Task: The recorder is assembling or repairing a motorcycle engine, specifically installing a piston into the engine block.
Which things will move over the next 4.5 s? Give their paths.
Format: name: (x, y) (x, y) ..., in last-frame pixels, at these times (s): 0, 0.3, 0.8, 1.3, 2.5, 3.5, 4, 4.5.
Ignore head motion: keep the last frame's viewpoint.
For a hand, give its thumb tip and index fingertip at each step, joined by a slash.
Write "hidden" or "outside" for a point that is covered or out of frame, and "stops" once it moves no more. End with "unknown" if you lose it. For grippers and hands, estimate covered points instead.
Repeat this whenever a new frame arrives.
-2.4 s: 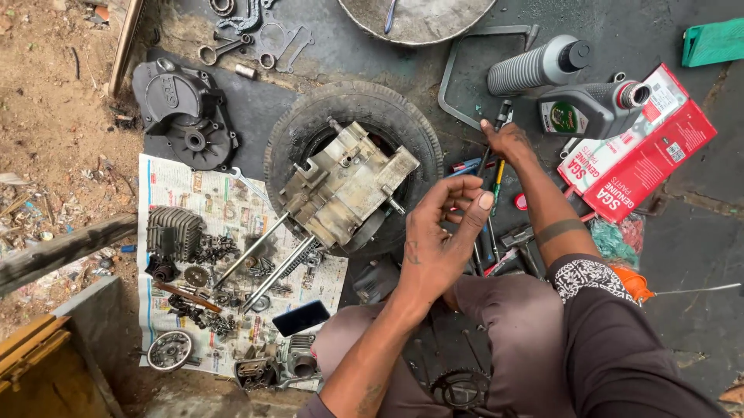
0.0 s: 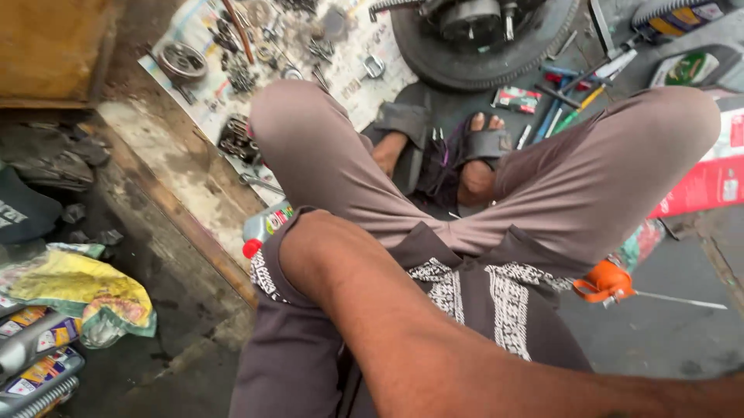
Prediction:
silver piston with pin: (374, 66) (374, 66) (374, 66) (374, 66) (452, 76) outside outside outside
dark purple rag: (442, 172) (442, 172) (468, 175) (462, 209) (464, 200) stops
left hand: (616, 263)/(648, 222) (627, 237)/(652, 197) (480, 133)/(461, 135) (440, 126)/(436, 117) (442, 84)/(435, 82) (514, 38)/(524, 34) (528, 43)/(533, 31) (530, 43)/(534, 35)
right hand: (693, 70)/(704, 65) (538, 87)/(548, 83) (471, 157)/(465, 160) (464, 171)/(473, 168) (460, 122)/(473, 126) (527, 48)/(547, 29) (542, 44)/(557, 29) (540, 49)/(538, 45)

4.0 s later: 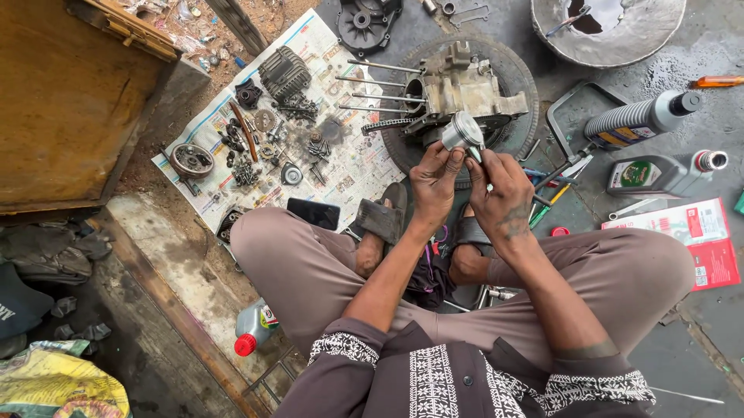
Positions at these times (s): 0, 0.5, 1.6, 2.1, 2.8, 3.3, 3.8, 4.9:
silver piston with pin: (464, 131) (474, 142) (364, 115) (427, 159) (447, 163) (471, 179) (475, 178) (476, 173)
left hand: (461, 156)/(465, 146) (463, 157)/(466, 149) (356, 127)/(365, 115) (410, 163)/(421, 155) (432, 166)/(440, 166) (450, 176)/(461, 179) (450, 180)/(461, 183) (361, 146)/(361, 126)
right hand: (472, 161)/(482, 150) (471, 164)/(469, 158) (493, 165)/(502, 147) (460, 172)/(460, 150) (479, 179)/(481, 160) (472, 194)/(475, 159) (477, 192)/(472, 158) (477, 185)/(482, 162)

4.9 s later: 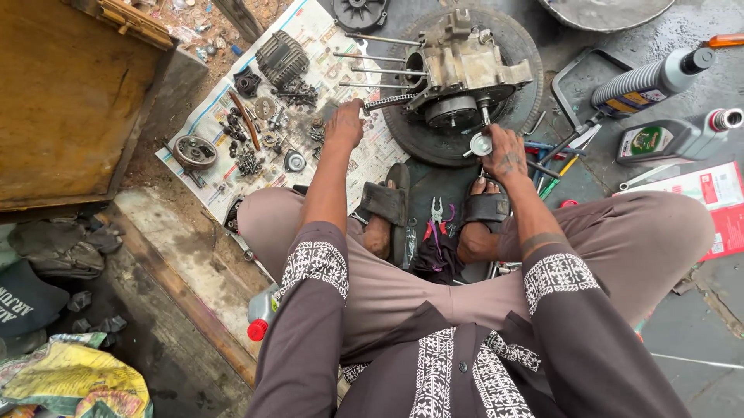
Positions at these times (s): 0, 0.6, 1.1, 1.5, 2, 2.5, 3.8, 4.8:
timing chain: (389, 101) (383, 107) (376, 100) (374, 96) (372, 94) (373, 94) (375, 99) (371, 102)
left hand: (363, 123)/(362, 103) (352, 117)/(351, 111) (344, 105)/(338, 98) (345, 102)/(337, 98) (337, 97)/(335, 92) (336, 95)/(335, 96) (341, 109)/(337, 109) (333, 107)/(335, 106)
right hand: (482, 157)/(486, 133) (489, 147)/(502, 124) (370, 130)/(369, 124) (389, 90)/(382, 101) (382, 90)/(384, 102) (392, 84)/(386, 98) (388, 90)/(389, 103) (382, 92)/(381, 105)

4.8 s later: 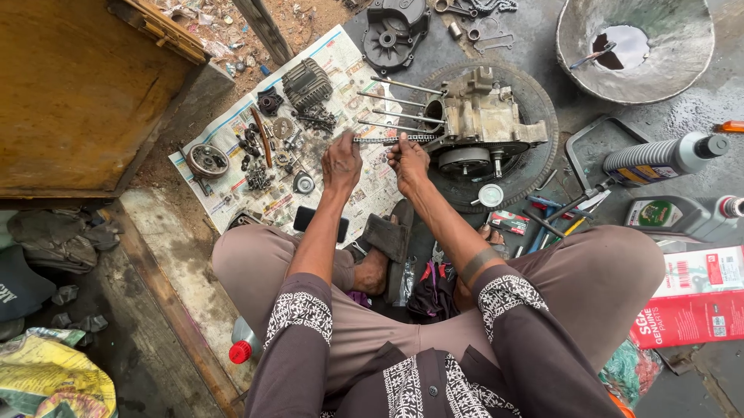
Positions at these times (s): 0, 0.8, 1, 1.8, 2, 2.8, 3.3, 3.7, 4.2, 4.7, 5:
left hand: (353, 141)/(355, 140) (348, 146)/(363, 108) (349, 146)/(366, 111) (363, 158)/(348, 127) (374, 156)/(361, 133) (377, 151)/(375, 140) (359, 133)/(359, 128) (354, 133)/(354, 126) stops
right hand: (402, 132)/(400, 144) (499, 169)/(508, 172) (492, 171)/(502, 173) (488, 167)/(501, 166) (487, 168)/(501, 166) (485, 167)/(501, 169) (497, 165)/(501, 168) (489, 162)/(502, 169) stops

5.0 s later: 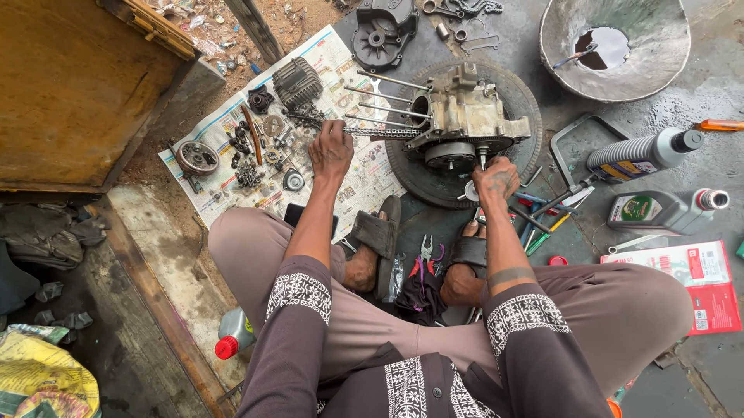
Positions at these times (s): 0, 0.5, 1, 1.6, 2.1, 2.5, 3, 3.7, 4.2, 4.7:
timing chain: (382, 132) (382, 133) (383, 132) (383, 131) (379, 128) (382, 129) (382, 129) (389, 133) (402, 136) (410, 130)
left hand: (342, 134)/(343, 129) (344, 133)/(342, 128) (344, 133)/(343, 128) (344, 130)/(343, 124) (342, 125)/(340, 119) (343, 127)/(342, 120) (344, 127)/(344, 120) (354, 153)/(349, 144) (379, 125)/(376, 125) (398, 114)/(398, 94)
right hand: (478, 167)/(487, 168) (452, 162)/(450, 168) (450, 159)/(447, 166) (454, 158)/(448, 166) (452, 160)/(446, 166) (448, 158)/(443, 163) (453, 156)/(446, 161) (451, 156)/(446, 160) (446, 166)/(450, 179) (438, 164)/(479, 151)

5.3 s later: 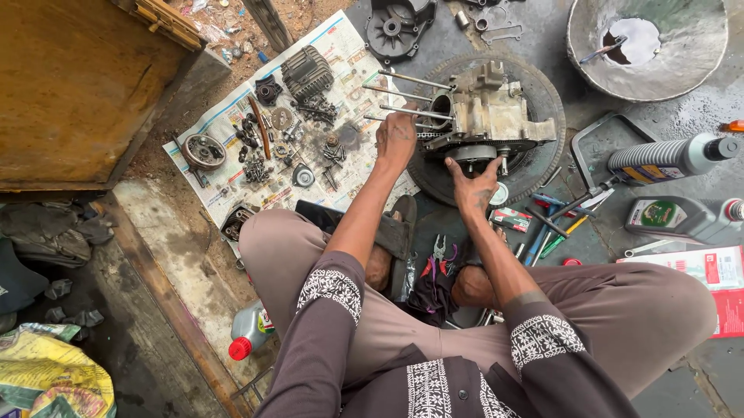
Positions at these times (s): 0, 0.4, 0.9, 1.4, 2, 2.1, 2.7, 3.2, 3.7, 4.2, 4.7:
silver piston with pin: (499, 194) (499, 194) (499, 194) (499, 194) (499, 194) (499, 194) (492, 201) (458, 186) (453, 173) (455, 166) (454, 162)
timing chain: (427, 135) (429, 132) (428, 136) (409, 140) (409, 140) (409, 140) (409, 140) (409, 140) (409, 140) hidden hidden
dark purple rag: (432, 290) (432, 290) (432, 290) (432, 290) (429, 260) (435, 258) (443, 254) (436, 250) stops
left hand: (411, 114)/(417, 108) (419, 113)/(420, 98) (413, 119)/(414, 96) (421, 172)/(424, 156) (442, 239)/(451, 222) (438, 250)/(451, 226) (449, 239)/(465, 211) (454, 198)/(444, 157) (452, 179)/(439, 152) (438, 180)/(442, 144) (439, 174)/(439, 144)
right hand: (447, 159)/(505, 157) (448, 159)/(504, 157) (453, 164)/(506, 156) (442, 211)/(444, 206) (431, 262)/(433, 249) (443, 251)/(443, 240) (478, 206)/(498, 182) (451, 196)/(460, 165) (448, 181)/(457, 152) (449, 177)/(459, 149) (453, 170)/(458, 148)

